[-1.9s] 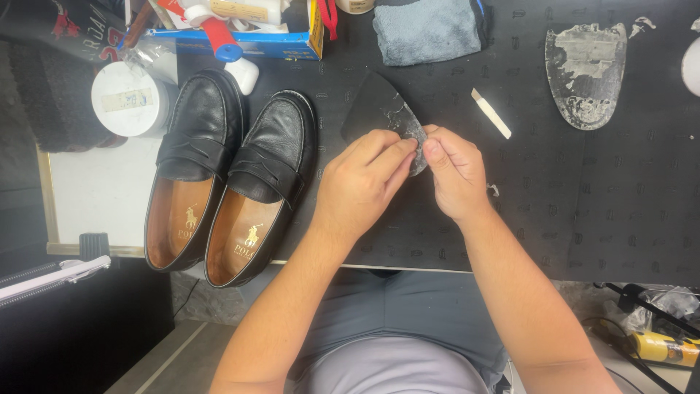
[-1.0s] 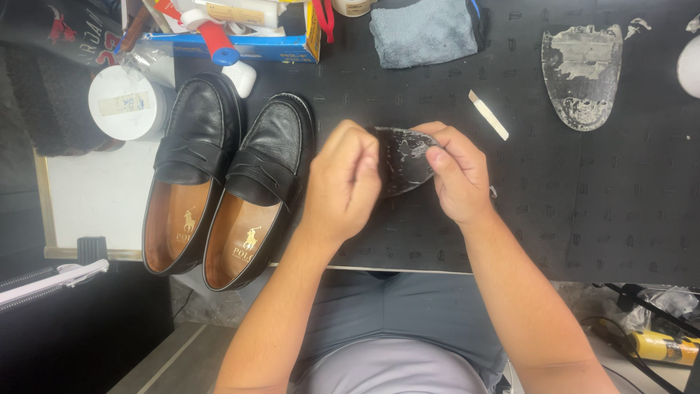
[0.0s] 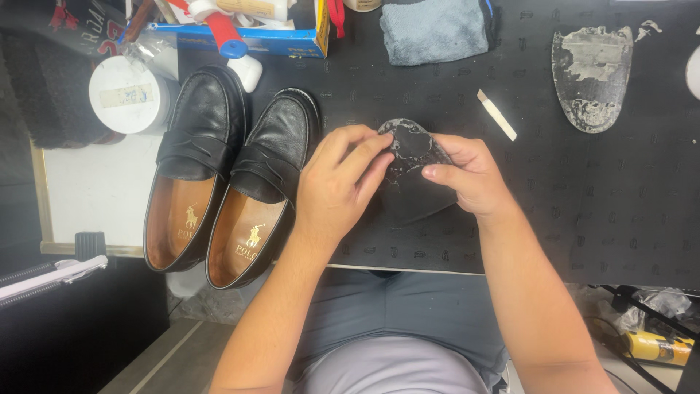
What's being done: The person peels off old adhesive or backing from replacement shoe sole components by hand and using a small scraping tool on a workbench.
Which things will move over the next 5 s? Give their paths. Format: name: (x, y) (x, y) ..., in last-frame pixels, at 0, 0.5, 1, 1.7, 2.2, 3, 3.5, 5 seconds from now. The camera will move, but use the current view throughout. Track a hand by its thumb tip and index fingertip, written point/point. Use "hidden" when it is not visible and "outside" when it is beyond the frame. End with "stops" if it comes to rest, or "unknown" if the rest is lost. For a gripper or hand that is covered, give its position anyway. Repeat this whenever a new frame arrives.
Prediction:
black half sole with adhesive residue: (416, 175) (417, 182) (418, 189) (419, 194) (415, 186) (423, 139) (423, 139) (425, 168)
black leather penny loafer: (265, 186) (265, 186) (265, 186) (265, 186) (265, 186) (312, 181) (340, 209) (263, 167)
left hand: (388, 157)/(386, 137) (385, 167)/(382, 163) (387, 167)/(381, 157) (385, 167)/(376, 166) (378, 163)/(373, 151) (336, 222)/(303, 135) (360, 242)/(356, 150) (344, 160)/(329, 104)
right hand: (428, 170)/(414, 139) (429, 170)/(414, 152) (429, 179)/(412, 160) (432, 180)/(416, 163) (430, 174)/(413, 157) (381, 197)/(393, 112) (382, 215)/(370, 130) (432, 171)/(422, 129)

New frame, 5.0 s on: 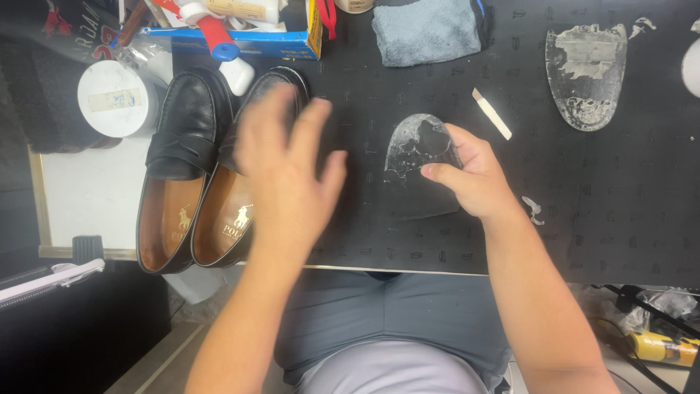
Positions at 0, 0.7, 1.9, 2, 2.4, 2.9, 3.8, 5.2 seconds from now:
black half sole with adhesive residue: (418, 167) (418, 160) (417, 183) (416, 181) (418, 180) (423, 161) (421, 172) (414, 176)
left hand: (337, 161)/(320, 106) (402, 147)/(400, 140) (402, 142)/(400, 138) (399, 154)/(400, 138) (406, 156)/(403, 147) (400, 128)/(396, 125) (405, 135)/(400, 135) (386, 110)/(384, 108)
right hand: (425, 170)/(415, 129) (422, 166)/(410, 139) (422, 172)/(408, 152) (423, 171)/(410, 149) (424, 171)/(411, 147) (423, 166)/(415, 140) (420, 158)/(411, 147) (432, 153)/(421, 143)

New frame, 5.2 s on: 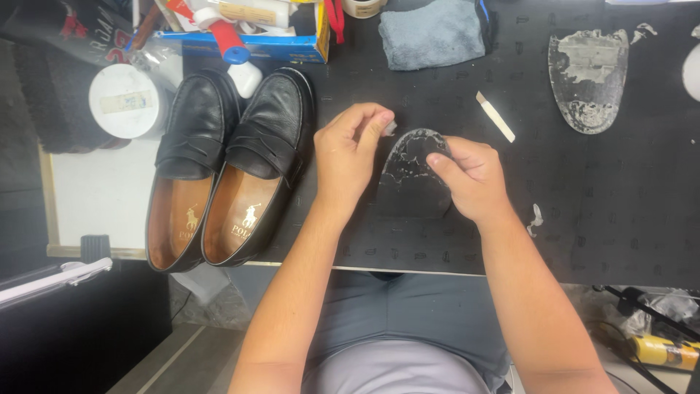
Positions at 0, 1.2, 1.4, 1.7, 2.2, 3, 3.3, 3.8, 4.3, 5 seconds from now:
black half sole with adhesive residue: (415, 178) (417, 195) (415, 197) (416, 198) (416, 194) (412, 200) (411, 200) (416, 198) (416, 193) (409, 193)
left hand: (387, 114)/(386, 112) (412, 150)/(408, 143) (409, 150)/(402, 139) (403, 143)/(393, 134) (406, 157)/(404, 143) (399, 149)/(393, 138) (395, 142)/(385, 133) (404, 149)/(404, 137) (409, 151)/(410, 136) (381, 118)/(378, 116)
right hand: (433, 156)/(422, 146) (421, 171)/(406, 154) (421, 172)/(407, 160) (419, 175)/(405, 164) (419, 171)/(402, 152) (416, 176)/(400, 159) (416, 176)/(400, 157) (420, 173)/(404, 155) (424, 172)/(408, 151) (415, 171)/(404, 158)

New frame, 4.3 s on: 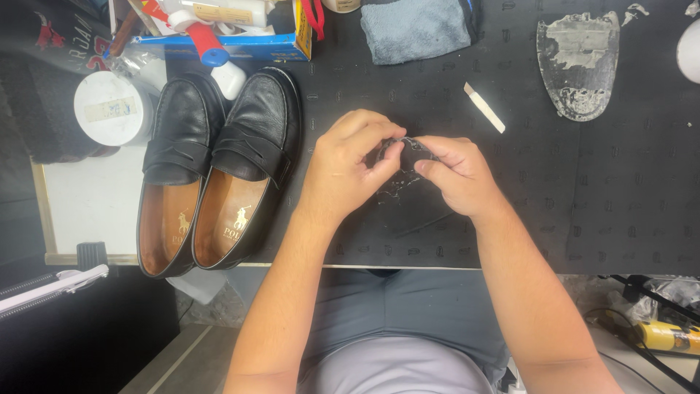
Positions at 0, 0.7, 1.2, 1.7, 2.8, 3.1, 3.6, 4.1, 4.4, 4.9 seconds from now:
black half sole with adhesive residue: (411, 188) (405, 189) (408, 175) (417, 164) (412, 167) (394, 169) (419, 173) (398, 171) (387, 158) (357, 140)
left hand: (402, 146)/(401, 131) (374, 114)/(371, 112) (375, 141)/(375, 128) (415, 148)/(407, 134) (403, 151)/(398, 148) (408, 147)/(401, 146) (383, 144)/(378, 142) (375, 140)/(378, 133) (368, 138)/(364, 125) (398, 150)/(393, 144)
right hand: (420, 166)/(403, 146) (411, 166)/(399, 153) (417, 156)/(403, 133) (418, 149)/(411, 127) (410, 150)/(404, 136) (408, 156)/(403, 141) (421, 164)/(414, 148) (440, 133)/(422, 139) (417, 154)/(410, 143) (406, 164)/(401, 143)

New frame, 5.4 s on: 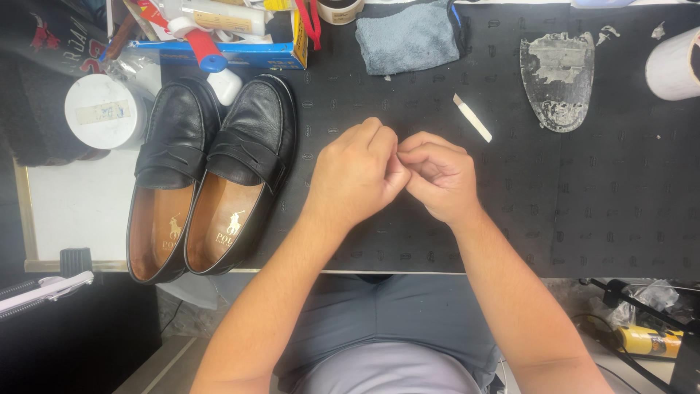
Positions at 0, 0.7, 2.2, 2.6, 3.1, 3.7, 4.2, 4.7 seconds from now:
black half sole with adhesive residue: (365, 159) (379, 174) (408, 193) (406, 191) (404, 178) (406, 191) (408, 191) (392, 171)
left hand: (397, 160)/(384, 155) (344, 167)/(340, 148) (379, 180)/(380, 168) (386, 181)/(379, 174) (396, 196)/(392, 188) (380, 191)/(388, 171) (384, 186)/(384, 170) (369, 171)/(373, 152)
right hand: (401, 173)/(398, 161) (420, 151)/(417, 142) (415, 163)/(409, 157) (412, 164)/(408, 158) (413, 149)/(415, 162) (416, 160)/(420, 171) (402, 154)/(400, 167) (412, 142)/(410, 154)

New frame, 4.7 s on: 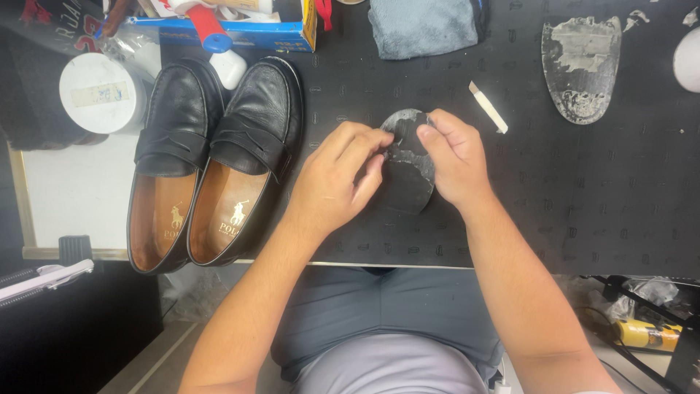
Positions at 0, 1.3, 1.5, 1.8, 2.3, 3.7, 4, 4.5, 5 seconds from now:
black half sole with adhesive residue: (404, 162) (390, 154) (377, 166) (388, 171) (405, 134) (403, 148) (401, 151) (402, 152) (401, 161)
small white-handled scraping knife: (488, 107) (488, 107) (488, 107) (484, 113) (426, 159) (414, 148) (411, 144) (420, 142) (413, 146)
left hand: (380, 161)/(386, 142) (375, 148)/(357, 117) (359, 160)/(345, 122) (391, 182)/(371, 146) (394, 166)/(384, 145) (392, 156)/(394, 141) (393, 156)/(397, 141) stops
right hand: (424, 131)/(421, 144) (411, 137)/(401, 127) (454, 126)/(465, 106) (478, 114)/(483, 105) (419, 158)/(422, 149) (400, 149)/(395, 137) stops

